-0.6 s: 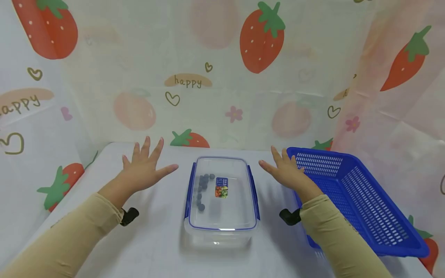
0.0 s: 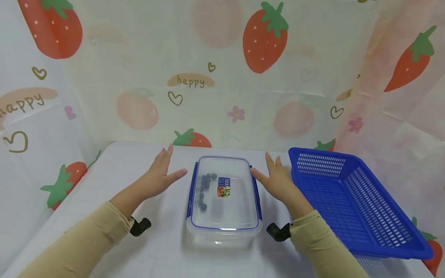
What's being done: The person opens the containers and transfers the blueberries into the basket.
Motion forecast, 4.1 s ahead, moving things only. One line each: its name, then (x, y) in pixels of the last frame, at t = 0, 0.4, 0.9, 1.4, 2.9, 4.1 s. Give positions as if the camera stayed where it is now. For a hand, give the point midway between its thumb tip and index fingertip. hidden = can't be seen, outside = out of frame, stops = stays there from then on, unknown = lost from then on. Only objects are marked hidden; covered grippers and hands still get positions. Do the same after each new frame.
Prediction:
left hand: (179, 157) (184, 165) (190, 176) (195, 184) (193, 181) (186, 187)
right hand: (255, 160) (251, 168) (249, 177) (246, 181) stops

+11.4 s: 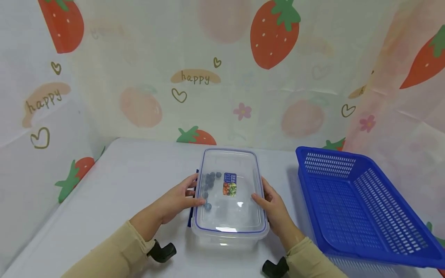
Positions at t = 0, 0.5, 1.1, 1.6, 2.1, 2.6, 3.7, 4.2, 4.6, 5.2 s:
clear plastic lid with blue rim: (229, 189) (229, 189) (233, 190) (231, 185) (197, 172) (145, 172) (116, 205) (119, 209) stops
left hand: (203, 183) (202, 182) (204, 185) (200, 178) (165, 171) (112, 172) (90, 206) (96, 208) stops
right hand: (250, 181) (252, 181) (256, 181) (255, 173) (229, 160) (182, 159) (154, 192) (153, 204) (154, 205) (157, 203)

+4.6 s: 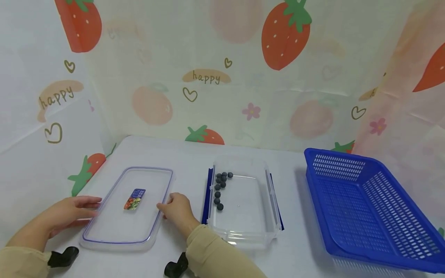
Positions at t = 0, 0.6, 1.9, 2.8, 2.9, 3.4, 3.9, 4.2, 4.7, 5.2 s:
left hand: (107, 203) (106, 203) (134, 156) (193, 162) (197, 165) (209, 178) (214, 184) stops
right hand: (163, 200) (167, 199) (183, 152) (239, 148) (240, 150) (242, 153) (242, 153) (236, 155) (230, 162) (227, 167)

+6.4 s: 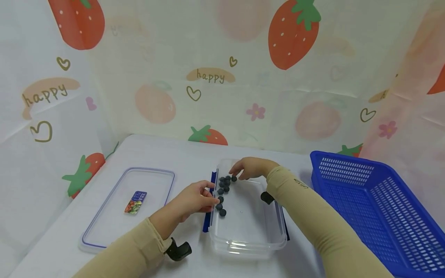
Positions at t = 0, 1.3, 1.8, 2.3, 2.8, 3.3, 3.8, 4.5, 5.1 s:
blueberry: (234, 178) (241, 194) (240, 183) (253, 168) (310, 164) (334, 174) hidden hidden hidden
right hand: (231, 175) (237, 190) (236, 180) (249, 167) (300, 164) (323, 173) (324, 175) (284, 156) (239, 168)

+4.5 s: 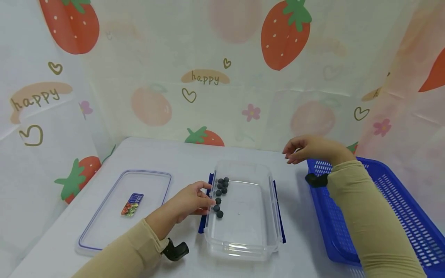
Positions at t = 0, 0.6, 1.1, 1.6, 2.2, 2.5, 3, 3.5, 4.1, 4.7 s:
blueberry: (224, 191) (224, 191) (224, 191) (224, 191) (225, 195) (226, 195) (223, 187) (238, 168) (296, 152) (337, 164)
right hand: (279, 156) (235, 168) (223, 177) (223, 183) (223, 191) (224, 192) (222, 184) (236, 167) (289, 153) (327, 164)

